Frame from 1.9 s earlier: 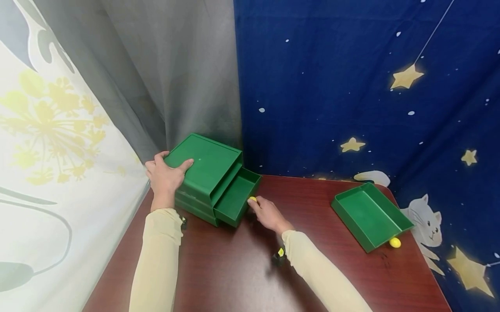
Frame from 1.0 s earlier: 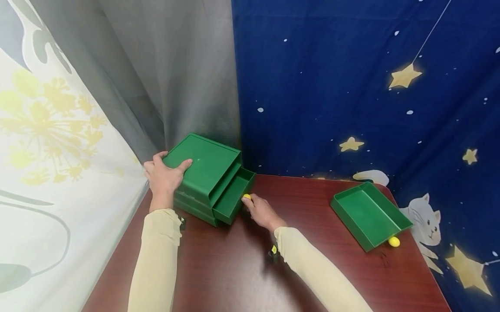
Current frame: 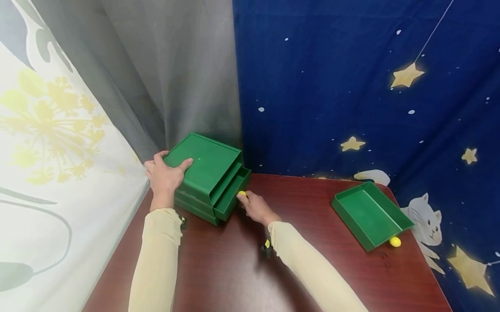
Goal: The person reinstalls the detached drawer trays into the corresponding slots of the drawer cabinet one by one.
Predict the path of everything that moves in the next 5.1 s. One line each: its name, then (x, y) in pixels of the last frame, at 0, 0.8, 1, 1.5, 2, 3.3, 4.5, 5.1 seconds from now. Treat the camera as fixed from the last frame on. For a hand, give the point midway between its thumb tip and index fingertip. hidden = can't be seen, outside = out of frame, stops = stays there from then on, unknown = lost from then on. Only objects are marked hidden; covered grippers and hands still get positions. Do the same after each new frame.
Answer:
right hand: (235, 199) (231, 197) (230, 197) (228, 195) (227, 195) (225, 194) (248, 199) (309, 202)

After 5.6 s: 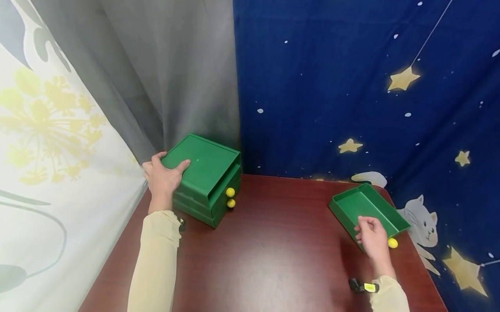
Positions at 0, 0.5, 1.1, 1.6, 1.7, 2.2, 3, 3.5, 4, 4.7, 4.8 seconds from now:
right hand: (357, 219) (378, 231) (388, 238) (389, 240) (388, 240) (379, 241) (368, 240) (372, 240) stops

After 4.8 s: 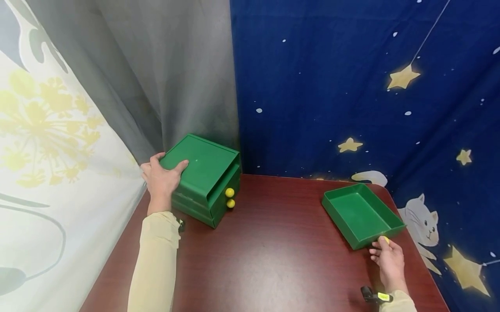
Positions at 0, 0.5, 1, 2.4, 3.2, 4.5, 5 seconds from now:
green drawer tray with yellow knob: (362, 215) (364, 212) (364, 208) (353, 198) (345, 195) (326, 193) (318, 192)
right hand: (375, 239) (377, 236) (377, 231) (369, 221) (367, 217) (352, 213) (343, 210)

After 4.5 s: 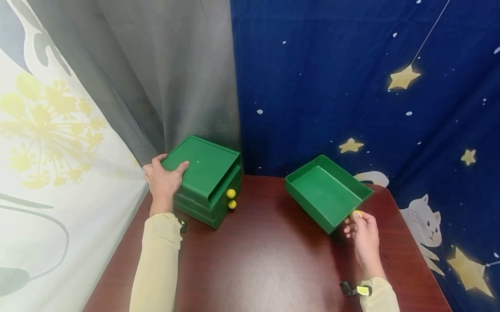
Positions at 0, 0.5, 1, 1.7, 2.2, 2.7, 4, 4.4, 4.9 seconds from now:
green drawer tray with yellow knob: (327, 193) (319, 192) (309, 192) (292, 192) (279, 193) (269, 192) (259, 194) stops
right hand: (353, 213) (345, 211) (335, 210) (318, 209) (306, 208) (297, 207) (287, 209) stops

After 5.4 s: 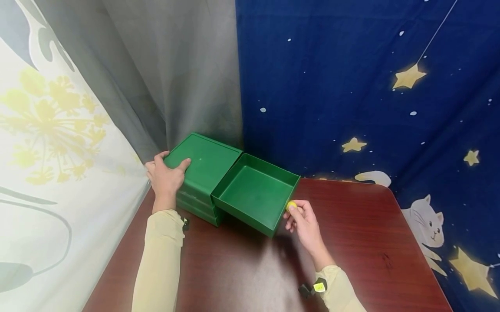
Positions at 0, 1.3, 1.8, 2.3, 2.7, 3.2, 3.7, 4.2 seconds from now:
green drawer tray with yellow knob: (255, 193) (250, 190) (246, 189) (245, 188) (244, 188) (242, 186) (240, 185) (239, 184)
right hand: (286, 206) (275, 200) (269, 198) (267, 197) (265, 195) (262, 193) (256, 191) (252, 189)

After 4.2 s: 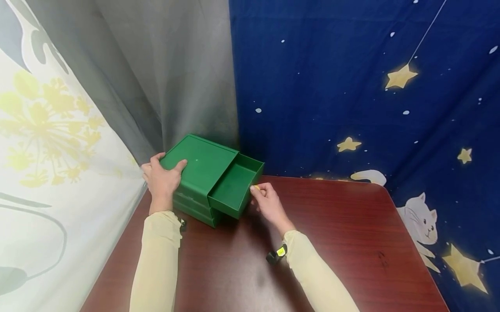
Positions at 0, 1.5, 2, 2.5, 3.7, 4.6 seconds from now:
green drawer tray with yellow knob: (235, 184) (227, 180) stops
right hand: (248, 189) (228, 182) (225, 181) stops

